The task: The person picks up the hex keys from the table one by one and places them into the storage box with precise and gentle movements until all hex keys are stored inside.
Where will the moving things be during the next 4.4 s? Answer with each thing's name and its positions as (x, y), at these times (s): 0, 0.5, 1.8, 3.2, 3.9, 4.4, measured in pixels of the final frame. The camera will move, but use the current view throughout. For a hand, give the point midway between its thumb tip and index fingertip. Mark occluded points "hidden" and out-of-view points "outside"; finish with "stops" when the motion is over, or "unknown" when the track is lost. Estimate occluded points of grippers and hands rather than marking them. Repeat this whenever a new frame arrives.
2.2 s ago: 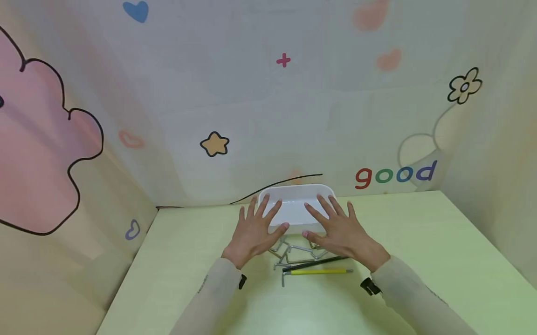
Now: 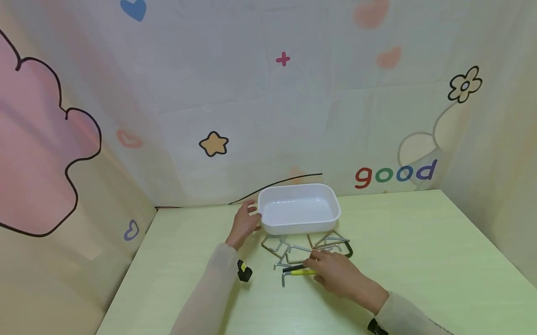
yellow-handled hex key: (309, 273) (307, 273) (305, 274) (309, 241) (307, 214) (302, 199)
right hand: (309, 264) (312, 267) (311, 264) (312, 237) (314, 211) (306, 197)

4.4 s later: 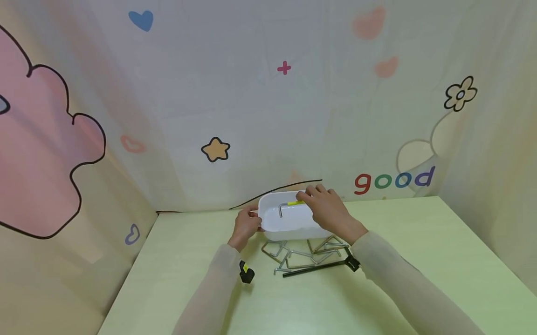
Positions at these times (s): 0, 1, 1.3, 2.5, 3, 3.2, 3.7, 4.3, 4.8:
yellow-handled hex key: (302, 203) (295, 202) (294, 204) (299, 221) stops
right hand: (306, 201) (296, 199) (297, 202) (296, 206) (297, 213) (296, 216) (297, 231) (300, 248) (305, 262)

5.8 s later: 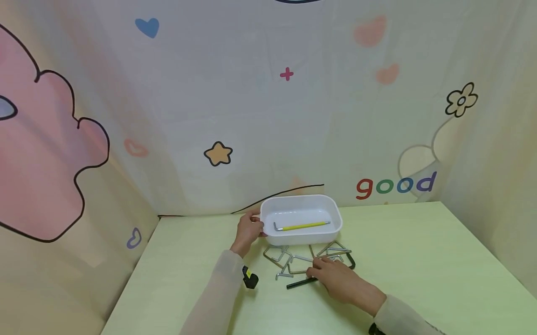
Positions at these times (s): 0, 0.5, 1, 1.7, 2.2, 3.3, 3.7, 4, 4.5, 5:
large black hex key: (314, 280) (312, 279) (311, 277) (311, 265) (302, 245) (297, 212) (296, 209) (296, 207) (298, 209) (297, 212)
right hand: (314, 269) (315, 269) (316, 267) (316, 257) (311, 239) (302, 211) (300, 208) stops

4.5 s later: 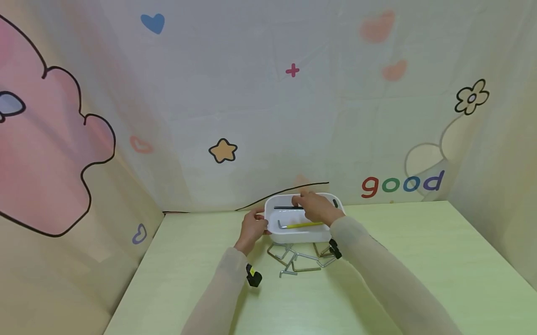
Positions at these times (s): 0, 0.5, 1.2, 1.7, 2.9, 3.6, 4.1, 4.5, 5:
large black hex key: (303, 207) (301, 211) (306, 223) stops
right hand: (302, 206) (301, 208) (300, 205) (301, 207) (301, 227) (304, 249) (302, 259) stops

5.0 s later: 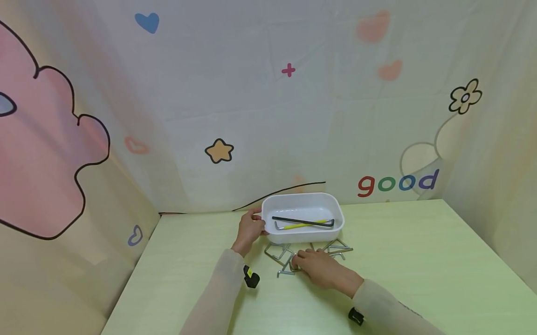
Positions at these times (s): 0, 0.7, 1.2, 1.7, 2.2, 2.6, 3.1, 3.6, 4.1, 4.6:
small brass-coloured hex key: (299, 270) (299, 269) (300, 265) (301, 247) (301, 232) (300, 223) (299, 215) (301, 207) stops
right hand: (299, 262) (303, 261) (304, 256) (306, 242) (304, 229) (305, 223) (304, 214) (304, 205) stops

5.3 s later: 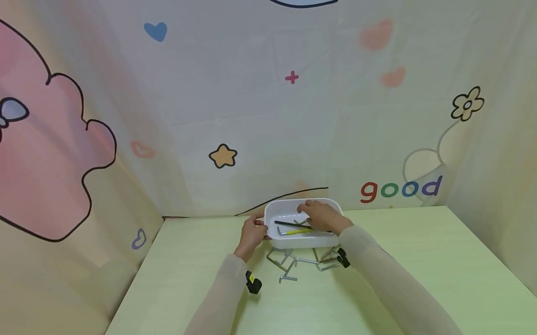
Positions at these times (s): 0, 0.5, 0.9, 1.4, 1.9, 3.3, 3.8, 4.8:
right hand: (303, 213) (303, 214) (302, 218) (308, 225) (313, 233) (329, 256) stops

